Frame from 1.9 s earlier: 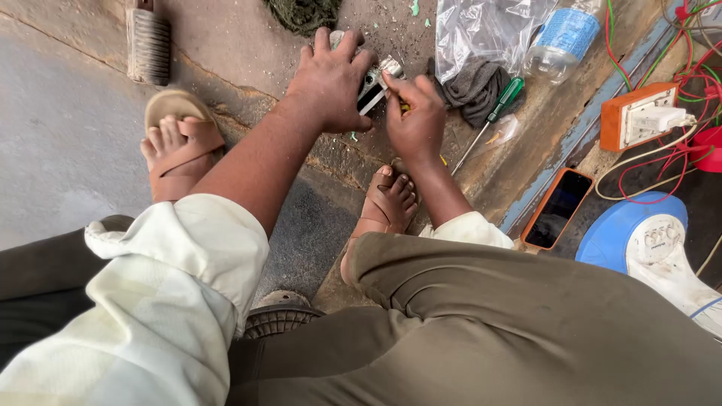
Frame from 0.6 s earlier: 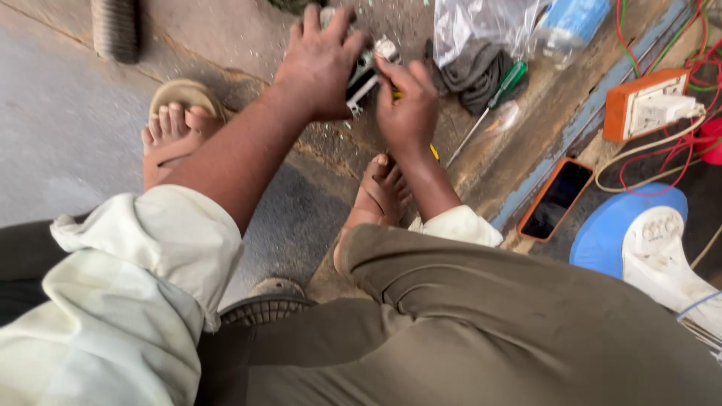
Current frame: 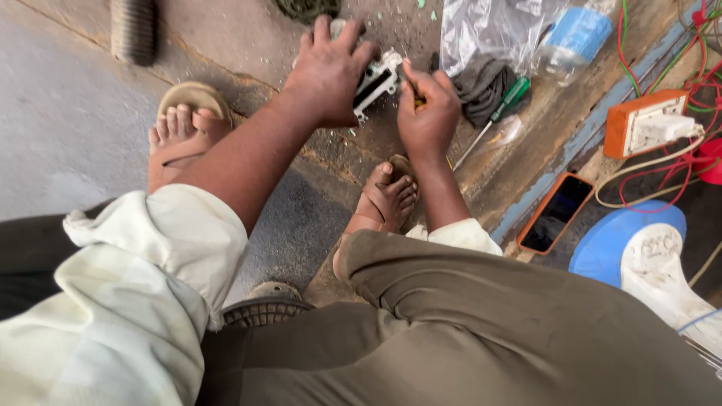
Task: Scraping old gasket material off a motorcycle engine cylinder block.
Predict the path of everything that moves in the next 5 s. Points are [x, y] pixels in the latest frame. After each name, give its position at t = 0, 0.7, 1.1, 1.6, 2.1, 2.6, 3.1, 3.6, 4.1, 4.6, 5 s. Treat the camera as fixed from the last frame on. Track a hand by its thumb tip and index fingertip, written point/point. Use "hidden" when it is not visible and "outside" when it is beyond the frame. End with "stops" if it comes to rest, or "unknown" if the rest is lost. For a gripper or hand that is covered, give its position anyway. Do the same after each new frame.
yellow utility knife: [420, 104] [427, 130] [424, 132] [423, 133] [436, 131] [453, 128] [410, 94] [424, 134] stops
left hand: [347, 122]/[371, 41] [350, 125]/[370, 47] [351, 125]/[372, 45] [350, 123]/[373, 47] [348, 124]/[371, 51] [346, 127]/[369, 50] [346, 123]/[366, 40] [371, 86]/[374, 48] stops
right hand: [406, 84]/[408, 61] [403, 85]/[402, 62] [398, 87]/[398, 67] [396, 88]/[392, 68] [400, 90]/[399, 66] [393, 84]/[402, 79] [394, 73]/[398, 44] [387, 93]/[388, 88] stops

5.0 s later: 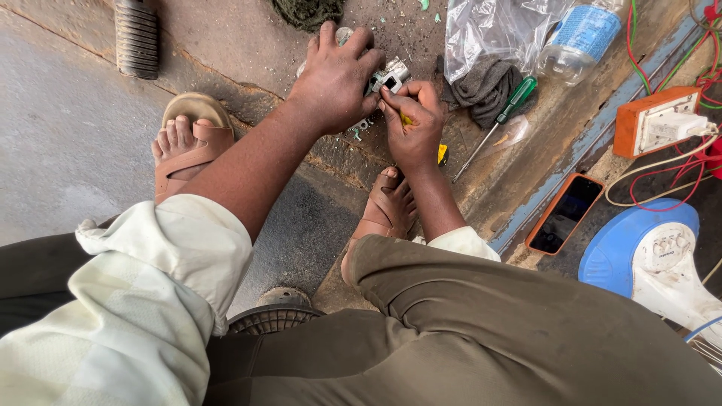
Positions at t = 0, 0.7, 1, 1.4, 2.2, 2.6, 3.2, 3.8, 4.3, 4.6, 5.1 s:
metal engine cylinder block: [371, 78] [371, 79] [370, 79] [371, 79] [368, 84] [368, 86] [364, 88] [360, 83] stops
yellow utility knife: [422, 134] [408, 140] [408, 140] [407, 141] [408, 147] [407, 149] [428, 112] [435, 124] [434, 121] [431, 123] [424, 120]
left hand: [373, 95]/[375, 55] [375, 89]/[375, 54] [375, 94]/[375, 56] [373, 89]/[374, 52] [372, 98]/[376, 64] [368, 99]/[378, 62] [365, 112]/[377, 69] [362, 108]/[373, 61] stops
right hand: [380, 98]/[383, 93] [383, 100]/[381, 87] [381, 104]/[379, 88] [379, 100]/[377, 94] [378, 110]/[377, 96] [378, 110]/[377, 94] [406, 94]/[403, 78] [383, 89]/[385, 81] [380, 90]/[381, 83] [381, 87]/[382, 82] [383, 85]/[384, 73]

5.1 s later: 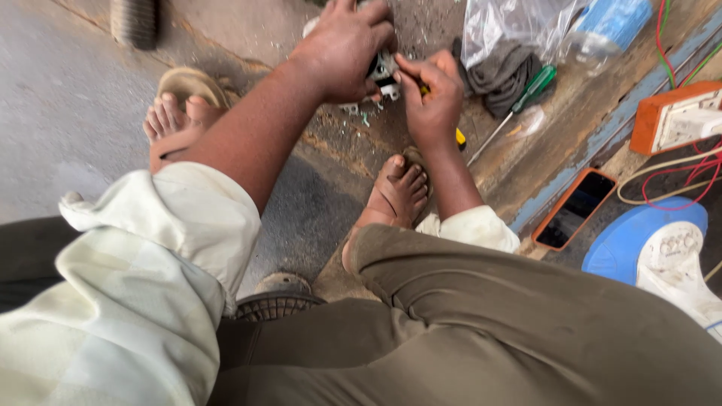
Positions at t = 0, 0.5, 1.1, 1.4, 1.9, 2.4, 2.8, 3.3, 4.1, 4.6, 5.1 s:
metal engine cylinder block: [370, 65] [374, 64] [374, 72] [380, 78] [381, 72] [382, 56] [385, 75] [387, 70] [390, 70] [407, 66] [369, 70]
yellow utility knife: [438, 109] [442, 116] [436, 125] [442, 134] [446, 129] [444, 122] [445, 137] [437, 135] [427, 135] [438, 137] [423, 131]
left hand: [375, 95]/[387, 46] [379, 94]/[391, 46] [376, 97]/[393, 37] [383, 110]/[401, 46] [386, 107]/[403, 38] [381, 91]/[406, 11] [384, 101]/[407, 22] [386, 114]/[400, 28] [367, 121]/[397, 21] [378, 120]/[413, 14] [349, 131]/[371, 25]
right hand: [398, 70]/[400, 56] [404, 74]/[406, 71] [403, 80]/[404, 72] [407, 87]/[411, 84] [406, 84]/[409, 80] [409, 74]/[411, 67] [414, 90]/[414, 80] [406, 86]/[411, 82] [401, 88]/[405, 77] [410, 84]/[415, 75] [389, 75]/[395, 74]

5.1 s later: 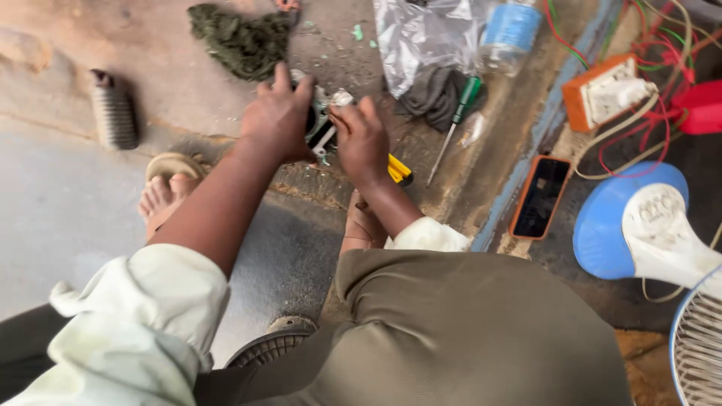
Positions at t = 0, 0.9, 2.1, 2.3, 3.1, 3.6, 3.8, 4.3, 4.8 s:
metal engine cylinder block: [316, 115] [329, 107] [327, 116] stops
yellow utility knife: [376, 151] [383, 147] [395, 145] [395, 144] [381, 149] [381, 149] [384, 148] [383, 152] [374, 155]
right hand: [332, 114]/[337, 112] [345, 110]/[348, 104] [344, 112]/[346, 107] [344, 111]/[343, 106] [340, 117]/[347, 114] [345, 116]/[351, 115] [349, 115]/[353, 115] [345, 121]/[349, 119] [337, 128]/[344, 126]

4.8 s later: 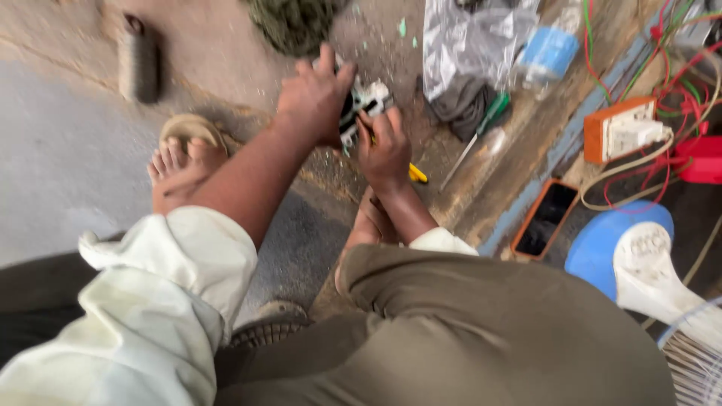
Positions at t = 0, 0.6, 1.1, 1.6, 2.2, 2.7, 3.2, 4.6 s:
yellow utility knife: [393, 153] [406, 154] [411, 154] [411, 157] [402, 157] [401, 156] [398, 156] [404, 154]
right hand: [361, 121]/[367, 120] [374, 117]/[382, 119] [382, 113]/[388, 116] [379, 116]/[386, 119] [362, 125]/[372, 134] [359, 123]/[369, 131] [357, 120]/[366, 125] [365, 119]/[372, 121]

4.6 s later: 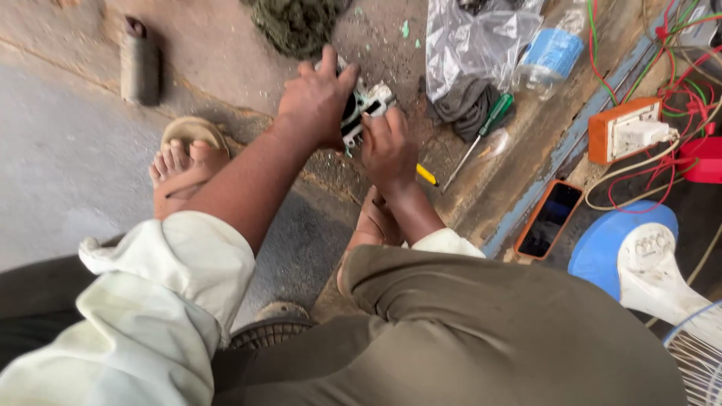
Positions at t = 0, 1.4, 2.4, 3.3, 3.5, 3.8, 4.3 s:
yellow utility knife: [403, 156] [401, 162] [398, 172] [397, 164] stops
right hand: [363, 122]/[370, 123] [357, 139]/[361, 142] [357, 142]/[359, 136] [352, 133]/[359, 132] stops

